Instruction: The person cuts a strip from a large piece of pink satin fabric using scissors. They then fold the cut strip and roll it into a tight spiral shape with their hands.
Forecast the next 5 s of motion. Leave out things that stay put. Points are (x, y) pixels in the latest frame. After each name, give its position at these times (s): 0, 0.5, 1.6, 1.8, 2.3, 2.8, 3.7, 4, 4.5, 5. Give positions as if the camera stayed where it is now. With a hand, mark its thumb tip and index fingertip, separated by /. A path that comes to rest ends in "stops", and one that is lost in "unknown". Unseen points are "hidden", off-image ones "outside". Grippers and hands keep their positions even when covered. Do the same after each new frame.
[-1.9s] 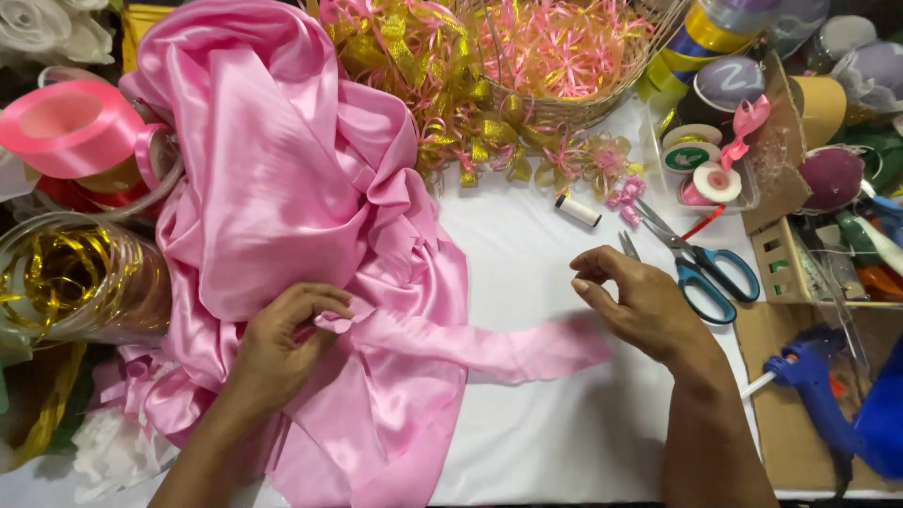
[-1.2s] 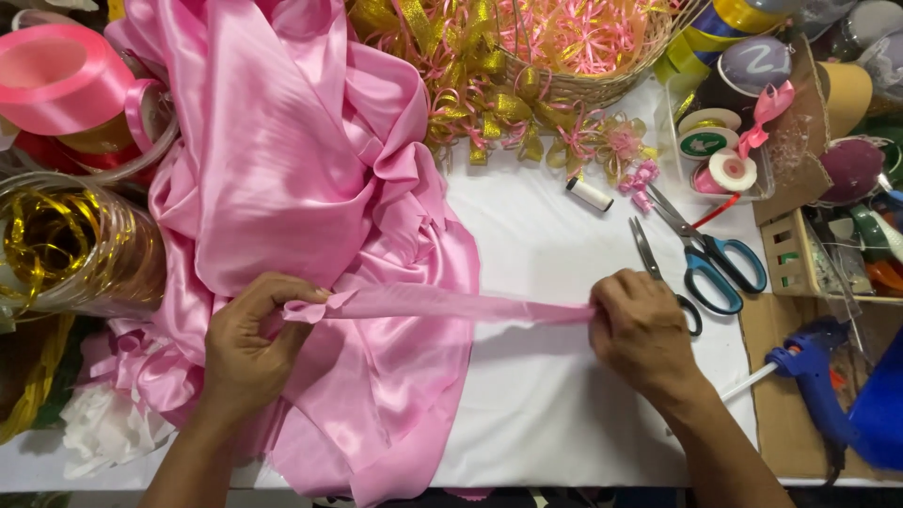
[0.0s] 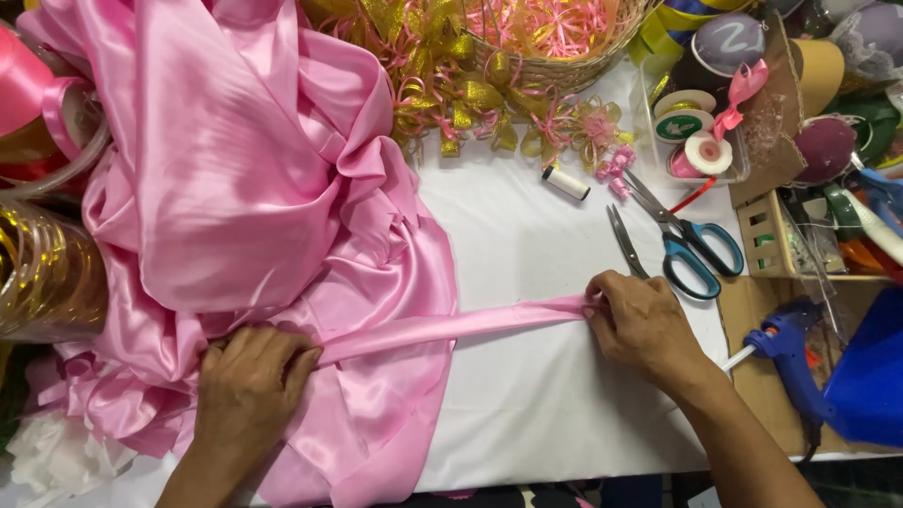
pink satin fabric strip: (451, 326) (467, 326) (533, 335) (509, 337) (504, 336) (485, 339) (493, 330) (466, 277) (439, 249) (460, 371)
left hand: (313, 354)/(304, 351) (382, 363)/(373, 312) (519, 439)/(516, 423) (510, 358)/(491, 326) (474, 195)/(537, 229) (514, 237)/(504, 263) (529, 266)/(522, 276) (444, 156)/(460, 151) (311, 206)/(352, 187) outside/(410, 492)
right hand: (593, 308)/(592, 299) (591, 308)/(596, 315) (568, 179)/(558, 178) (553, 194)/(533, 191) (531, 192)/(519, 194) (558, 194)/(521, 211) (540, 223)/(531, 230) (469, 284)/(469, 280) (519, 257)/(503, 251) (565, 269)/(548, 249)

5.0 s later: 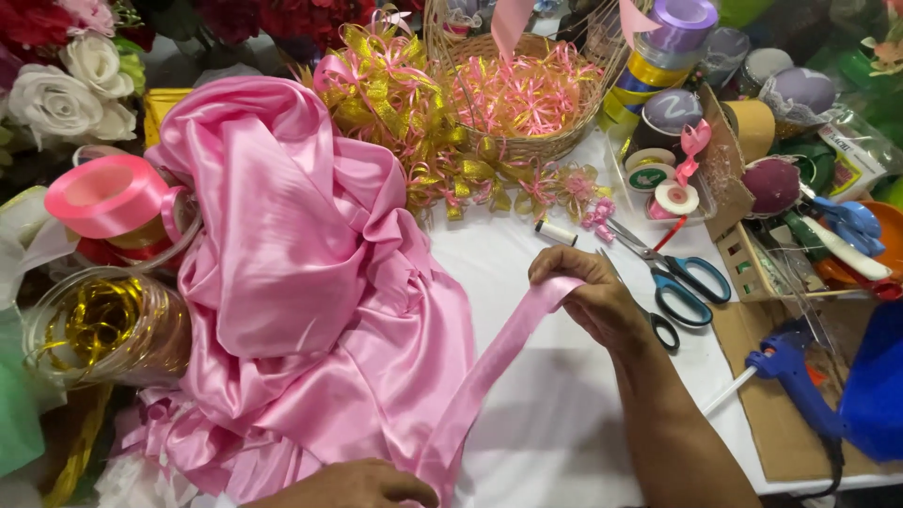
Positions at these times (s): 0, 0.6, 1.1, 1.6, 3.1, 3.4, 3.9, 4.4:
pink satin fabric strip: (473, 391) (492, 336) (497, 310) (505, 302) (487, 362) (498, 381) (512, 381) (493, 363)
left hand: outside/(436, 507) (518, 310)/(521, 282) (514, 302)/(516, 298) (513, 298)/(504, 299) (507, 294)/(518, 297) (529, 329)/(542, 337) (501, 434)/(495, 415) (524, 299)/(514, 259)
right hand: (555, 299)/(539, 283) (530, 288)/(511, 283) (533, 285)/(517, 278) (524, 284)/(508, 284) (539, 254)/(529, 263) (549, 253)/(542, 263) (531, 265)/(536, 282) (532, 264)/(527, 274)

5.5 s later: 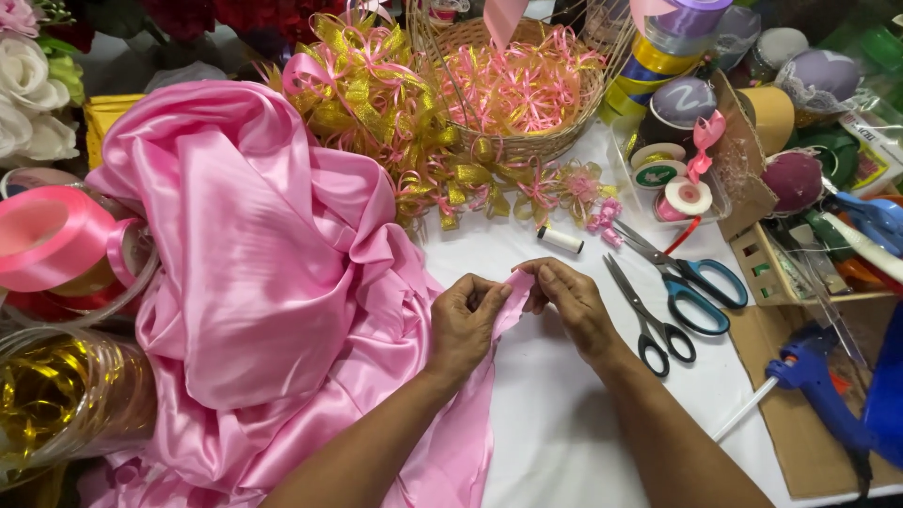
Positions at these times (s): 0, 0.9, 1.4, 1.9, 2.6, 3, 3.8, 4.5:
pink satin fabric strip: (474, 402) (472, 403) (474, 402) (474, 397) (502, 385) (505, 387) (471, 358) (471, 381)
left hand: (509, 285)/(506, 292) (505, 279)/(508, 289) (503, 279)/(499, 298) (499, 270)/(519, 288) (531, 322)/(531, 306) (525, 345)/(534, 319) (468, 369)/(458, 339) (497, 294)/(498, 277)
right hand: (544, 268)/(518, 273) (532, 274)/(518, 287) (517, 285)/(513, 288) (535, 277)/(527, 301) (559, 261)/(552, 283) (559, 258)/(553, 282) (520, 284)/(518, 303) (518, 286)/(519, 305)

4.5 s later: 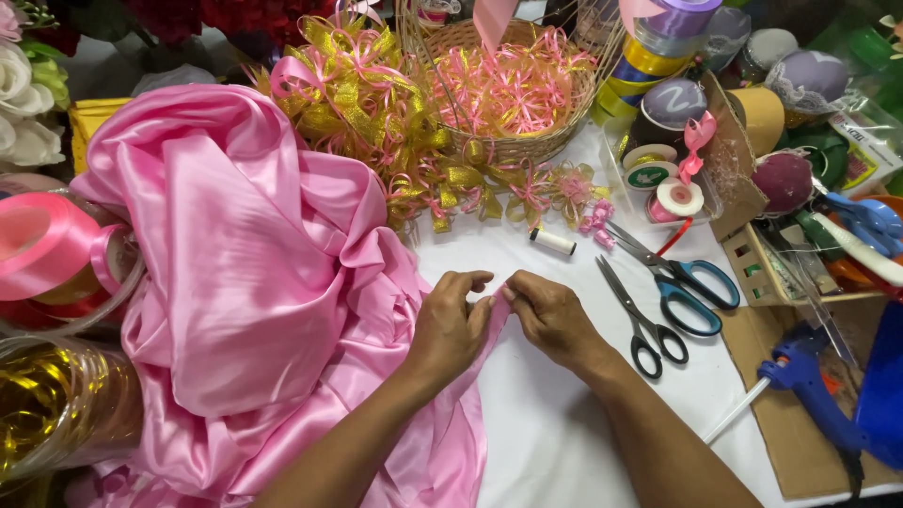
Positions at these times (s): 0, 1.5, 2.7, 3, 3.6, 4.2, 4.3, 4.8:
left hand: (488, 296)/(490, 280) (489, 295)/(494, 296) (488, 291)/(494, 291) (490, 290)/(495, 292) (492, 294)/(496, 296) (500, 301)/(499, 301) stops
right hand: (510, 288)/(511, 307) (505, 292)/(500, 291) (511, 285)/(500, 288) (501, 292)/(501, 300) (507, 293)/(501, 295) (511, 294)/(504, 296) (511, 293)/(505, 296) (508, 297)/(502, 304)

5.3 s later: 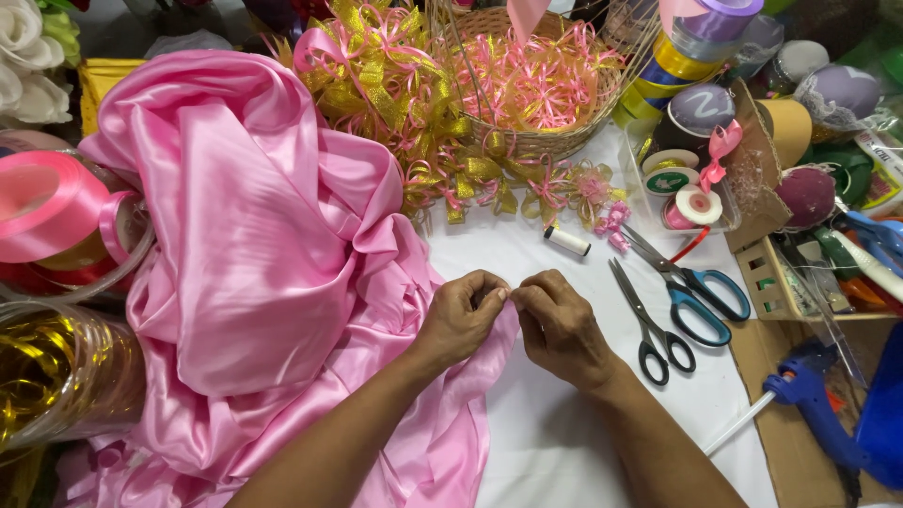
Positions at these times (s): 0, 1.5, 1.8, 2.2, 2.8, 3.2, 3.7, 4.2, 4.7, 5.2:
left hand: (501, 292)/(510, 292) (514, 291)/(515, 283) (513, 300)/(513, 292) (513, 297)/(514, 299) (513, 301)/(514, 304) (504, 295)/(509, 300) (503, 289)/(507, 290) (509, 288)/(507, 296) (515, 305)/(513, 306) (510, 300)/(515, 306)
right hand: (522, 296)/(514, 308) (522, 287)/(518, 297) (527, 283)/(521, 295) (523, 289)/(522, 301) (524, 293)/(518, 296) (528, 297)/(511, 298) (539, 285)/(516, 276) (519, 290)/(517, 302) (526, 284)/(522, 295) (533, 291)/(520, 296)

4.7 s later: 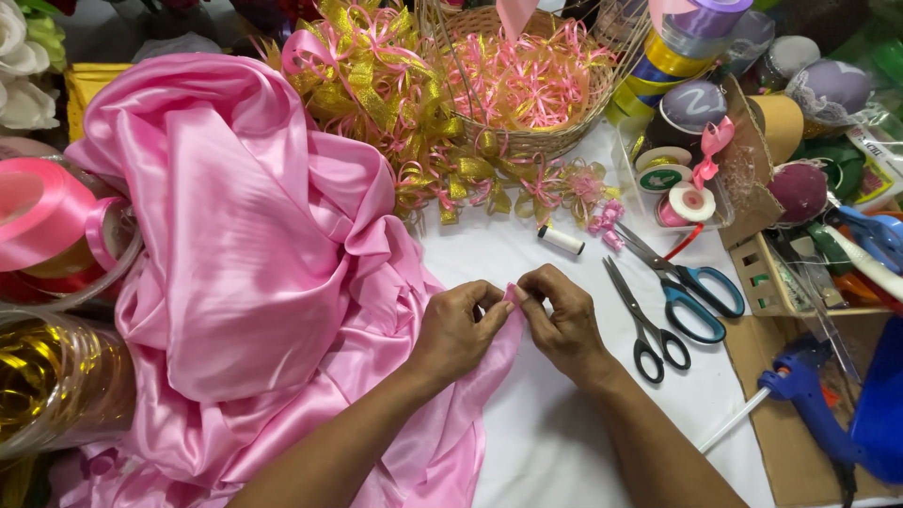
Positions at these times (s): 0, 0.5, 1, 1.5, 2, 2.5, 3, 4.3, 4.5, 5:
left hand: (509, 305)/(508, 306) (504, 300)/(509, 307) (499, 289)/(499, 311) (495, 288)/(497, 300) (501, 294)/(491, 304) (513, 311)/(500, 313) (507, 293)/(505, 313) (497, 286)/(495, 295) (502, 289)/(494, 297) (507, 291)/(501, 298)
right hand: (520, 284)/(516, 295) (526, 291)/(514, 296) (518, 293)/(503, 297) (523, 288)/(515, 282) (514, 291)/(504, 300) (520, 282)/(513, 294) (516, 292)/(511, 304) (526, 295)/(505, 281) (514, 291)/(502, 292) (517, 291)/(511, 296)

